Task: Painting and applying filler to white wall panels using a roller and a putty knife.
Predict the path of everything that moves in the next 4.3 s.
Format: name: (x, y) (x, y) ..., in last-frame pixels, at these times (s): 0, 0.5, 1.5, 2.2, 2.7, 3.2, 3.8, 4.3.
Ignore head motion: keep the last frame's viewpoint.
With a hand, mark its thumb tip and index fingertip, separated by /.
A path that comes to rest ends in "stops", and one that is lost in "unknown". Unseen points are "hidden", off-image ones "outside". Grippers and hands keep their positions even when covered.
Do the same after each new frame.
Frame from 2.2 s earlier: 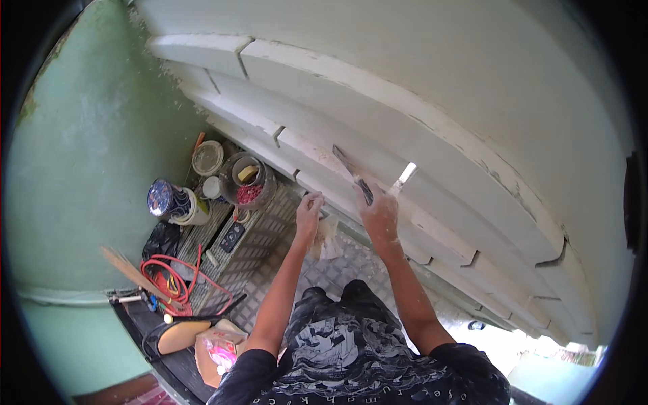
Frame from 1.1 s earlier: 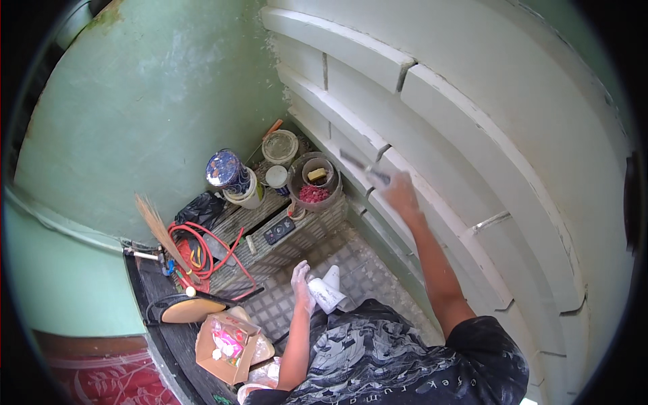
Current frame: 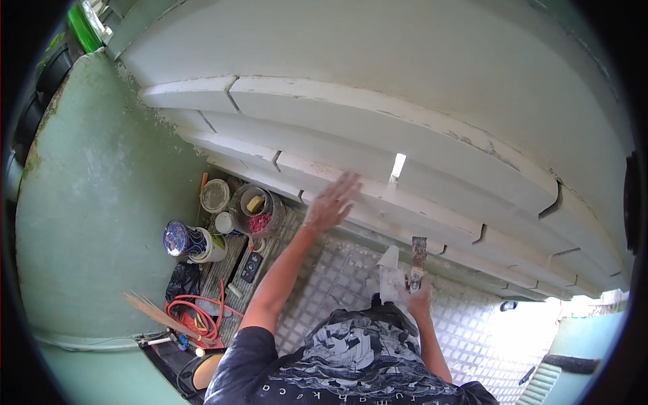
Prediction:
metal putty knife with dark handle: (417, 263) (421, 257) (422, 262) (426, 266) (428, 256) (376, 227) (306, 149) (293, 139)
folded white sandpaper sheet: (391, 275) (397, 268) (396, 276) (402, 273) (387, 289) (303, 265) (269, 293) (264, 292)
left hand: (349, 202)/(356, 180) (319, 195)/(317, 174) (366, 219)/(365, 199) (392, 219)/(392, 196) (387, 280)/(385, 271) (289, 267)/(295, 272) (269, 306)/(268, 311) (259, 308)/(260, 309)
right hand: (396, 286)/(407, 281) (402, 279)/(413, 275) (405, 282)/(415, 277) (408, 286)/(419, 282) (399, 285)/(412, 283) (375, 253)/(384, 245) (315, 161)/(323, 154) (300, 153)/(307, 145)

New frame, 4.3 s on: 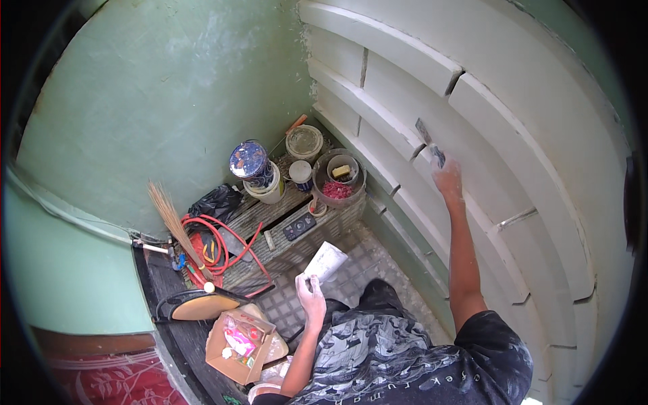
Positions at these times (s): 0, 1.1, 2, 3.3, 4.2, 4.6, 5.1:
metal putty knife with dark handle: (430, 142) (350, 64) (346, 50) hidden (343, 29) (339, 28) hidden
folded white sandpaper sheet: (325, 263) (325, 235) (313, 251) (310, 255) (300, 267) (297, 268) (295, 269)
left hand: (312, 278)/(310, 279) (306, 247)/(309, 245) (293, 263)/(298, 261) (292, 265)/(296, 263) (283, 278)/(285, 275) (280, 279)/(282, 275) (279, 279)/(280, 276)
right hand: (432, 158)/(437, 154) (340, 47)/(343, 39) (344, 52)/(345, 47) (338, 27)/(333, 25) (343, 35)/(335, 29) (340, 40)/(331, 33) (344, 38)/(337, 32)

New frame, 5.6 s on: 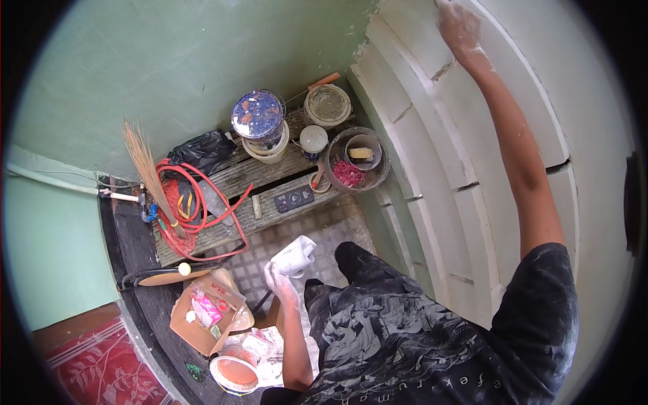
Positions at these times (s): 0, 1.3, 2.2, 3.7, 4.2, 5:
metal putty knife with dark handle: hidden hidden (379, 138) (469, 77) (446, 84) (439, 75)
folded white sandpaper sheet: (294, 256) (292, 258) (298, 250) (319, 245) (315, 255) (325, 250)
left hand: (272, 265)/(275, 261) (270, 268)/(273, 264) (278, 254)/(272, 245) (312, 258)/(313, 246) (309, 264)/(309, 252) (319, 260)/(317, 250)
right hand: (448, 13)/outside (441, 29)/(437, 15) (386, 130)/(397, 119) (470, 84)/(485, 87) (438, 105)/(447, 107) (419, 92)/(433, 89)

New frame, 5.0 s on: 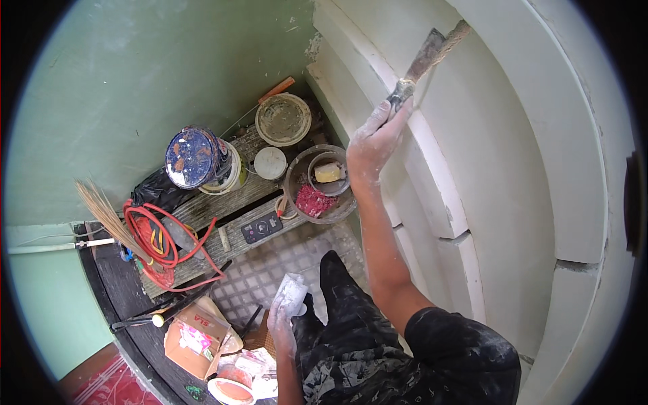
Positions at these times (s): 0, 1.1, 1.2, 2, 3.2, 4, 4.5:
metal putty knife with dark handle: (413, 74) (418, 76) (417, 78) (432, 64) (394, 103) (358, 246) (317, 331)
folded white sandpaper sheet: (290, 296) (291, 294) (292, 293) (291, 293) (284, 286) (278, 292) (344, 313)
left hand: (283, 308)/(282, 295) (282, 306)/(282, 294) (282, 306)/(283, 294) (284, 304)/(284, 291) (272, 298)/(274, 285) (273, 303)/(276, 288) (328, 324)/(334, 307)
right hand: (382, 104)/(405, 95) (396, 99)/(421, 93) (395, 99)/(419, 93) (405, 90)/(423, 86) (377, 133)/(389, 122) (376, 268)/(380, 251) (331, 349)/(335, 334)

